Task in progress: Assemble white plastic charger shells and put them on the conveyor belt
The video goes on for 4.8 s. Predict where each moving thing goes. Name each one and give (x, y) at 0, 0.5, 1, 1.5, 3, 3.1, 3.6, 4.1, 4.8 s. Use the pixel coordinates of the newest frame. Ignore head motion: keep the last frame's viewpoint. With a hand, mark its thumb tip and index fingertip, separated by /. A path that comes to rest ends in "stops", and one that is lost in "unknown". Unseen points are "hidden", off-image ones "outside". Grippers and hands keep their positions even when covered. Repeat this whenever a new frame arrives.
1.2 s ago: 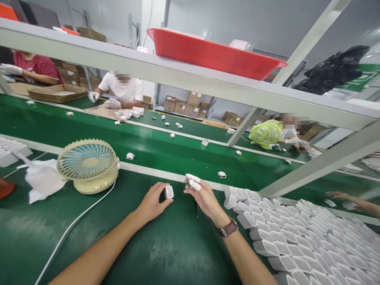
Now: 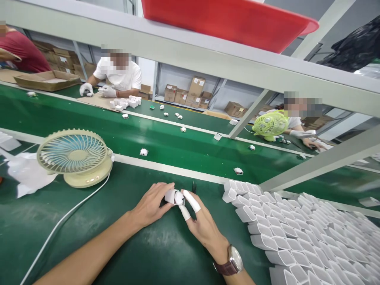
white plastic charger shell: (170, 196) (172, 200) (174, 202) stops
left hand: (172, 200)/(175, 185) (173, 206)/(177, 188) (174, 206)/(175, 198) (174, 205)/(176, 202) (174, 204)/(173, 195) (174, 204)/(173, 194) (174, 203)/(172, 194) (173, 201)/(171, 191) (178, 212)/(176, 191)
right hand: (184, 207)/(185, 189) (183, 208)/(180, 189) (181, 208)/(177, 196) (182, 208)/(178, 199) (181, 208)/(175, 196) (181, 208)/(173, 197) (180, 207)/(176, 197) (180, 211)/(176, 193) (180, 213)/(177, 192)

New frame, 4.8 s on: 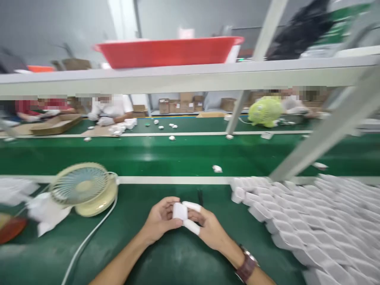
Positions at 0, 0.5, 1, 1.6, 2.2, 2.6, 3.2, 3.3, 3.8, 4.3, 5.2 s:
white plastic charger shell: (180, 211) (177, 214) (170, 204) (169, 199) (164, 194) (165, 195) (171, 199) (171, 199) (170, 198) (172, 201) (173, 201)
charger circuit module: hidden hidden hidden hidden hidden (165, 194) (172, 199) (171, 198) (170, 197) (173, 199) (174, 199)
charger circuit module: (217, 169) (217, 169) (217, 169) (215, 170) (161, 207) (148, 232) (175, 214) (177, 213) (182, 212) stops
left hand: (182, 223)/(178, 202) (179, 222)/(177, 204) (169, 199)/(171, 192) (162, 190)/(169, 191) (166, 198)/(162, 187) (166, 198)/(163, 190) (171, 203)/(169, 195) (169, 203)/(167, 194) (171, 202)/(168, 196) (170, 201)/(173, 195) (173, 204)/(173, 195)
right hand: (184, 223)/(180, 203) (183, 219)/(178, 203) (214, 177)/(213, 168) (219, 170)/(222, 166) (189, 198)/(181, 194) (182, 218)/(177, 207) (189, 219)/(182, 210) stops

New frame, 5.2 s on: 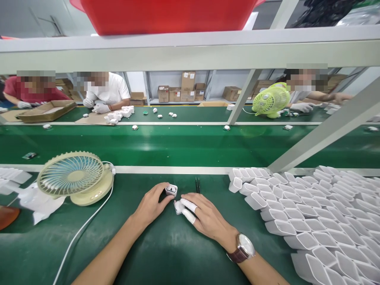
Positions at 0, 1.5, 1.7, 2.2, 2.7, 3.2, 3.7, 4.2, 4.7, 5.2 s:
white plastic charger shell: (171, 191) (169, 186) (168, 185) (166, 187) (165, 187) (163, 187) (164, 187) (166, 187) (166, 187) (170, 190)
left hand: (171, 194)/(171, 185) (168, 192)/(172, 184) (168, 192)/(172, 185) (167, 192)/(169, 187) (167, 191)/(170, 188) (169, 192)/(163, 185) (159, 184)/(160, 186) (158, 184)/(164, 183) (168, 191)/(168, 185) (167, 192)/(167, 184)

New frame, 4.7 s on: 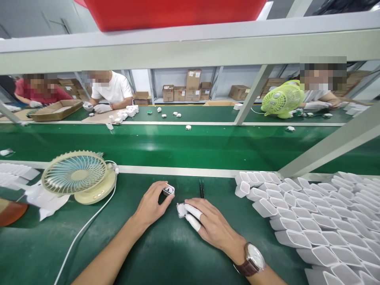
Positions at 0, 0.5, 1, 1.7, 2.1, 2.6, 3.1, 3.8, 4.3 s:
white plastic charger shell: (169, 191) (173, 194) (157, 159) (192, 161) stops
white plastic charger shell: (242, 189) (242, 189) (242, 189) (242, 189) (235, 191) (171, 187) (158, 194) (160, 195) (169, 203)
charger circuit module: (182, 210) (183, 210) (185, 212) hidden hidden (179, 224) (179, 224) (171, 233) (179, 212)
left hand: (171, 194)/(171, 187) (170, 195)/(170, 186) (157, 157)/(153, 154) (238, 195)/(245, 185) (239, 194)/(237, 194) (172, 188)/(174, 189) (160, 198)/(160, 185) (162, 201)/(159, 182) (167, 208)/(171, 192)
right hand: (190, 214)/(181, 204) (188, 214)/(183, 204) (192, 215)/(184, 207) (185, 218)/(183, 209) (186, 224)/(182, 211) (189, 222)/(178, 209) (189, 217)/(178, 205) (181, 235)/(165, 218) (189, 219)/(180, 206)

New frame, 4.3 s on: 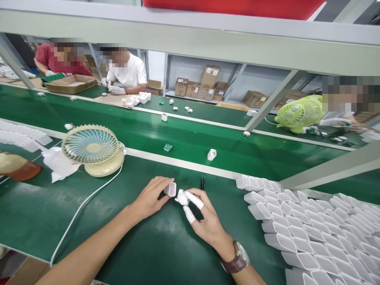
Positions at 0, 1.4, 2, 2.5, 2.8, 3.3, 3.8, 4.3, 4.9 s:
white plastic charger shell: (211, 155) (211, 155) (211, 155) (211, 155) (211, 155) (211, 155) (211, 155) (186, 171) (206, 153)
white plastic charger shell: (170, 189) (177, 199) (179, 200) (179, 199) (173, 187) (167, 180) (171, 185) hidden hidden
left hand: (169, 193)/(175, 180) (174, 205)/(180, 184) (176, 205)/(180, 200) (176, 205)/(181, 201) (173, 187)/(171, 184) (165, 175)/(164, 176) (173, 187)/(170, 181) (176, 170)/(174, 164) (223, 180)/(224, 175)
right hand: (189, 206)/(185, 192) (187, 207)/(183, 189) (186, 206)/(180, 195) (186, 206)/(179, 196) (192, 202)/(189, 187) (188, 204)/(184, 191) (182, 210)/(177, 203) (177, 216)/(174, 210) (175, 216)/(175, 211)

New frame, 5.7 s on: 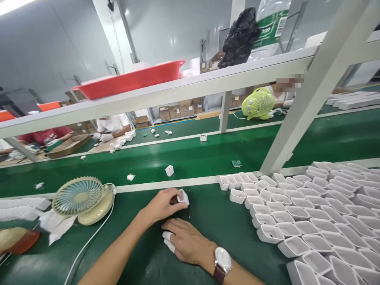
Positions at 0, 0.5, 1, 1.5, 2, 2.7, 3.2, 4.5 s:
white plastic charger shell: (183, 198) (153, 204) (152, 206) (154, 207) (155, 206) (153, 207) (153, 209) (156, 215)
charger circuit module: (131, 177) (131, 177) (131, 177) (131, 177) (148, 178) (153, 208) (151, 207) (140, 211)
left hand: (186, 204)/(181, 201) (149, 203)/(142, 186) (153, 209)/(153, 193) (155, 213)/(153, 192) (152, 214)/(152, 193) (155, 211)/(151, 192) (152, 215)/(152, 198) (154, 218)/(153, 198)
right hand: (166, 237)/(163, 234) (166, 235)/(163, 235) (166, 234)/(158, 232) (159, 192)/(155, 184) (157, 176)/(150, 169) (180, 212)/(164, 197) (173, 210)/(165, 200) (167, 221)/(157, 205)

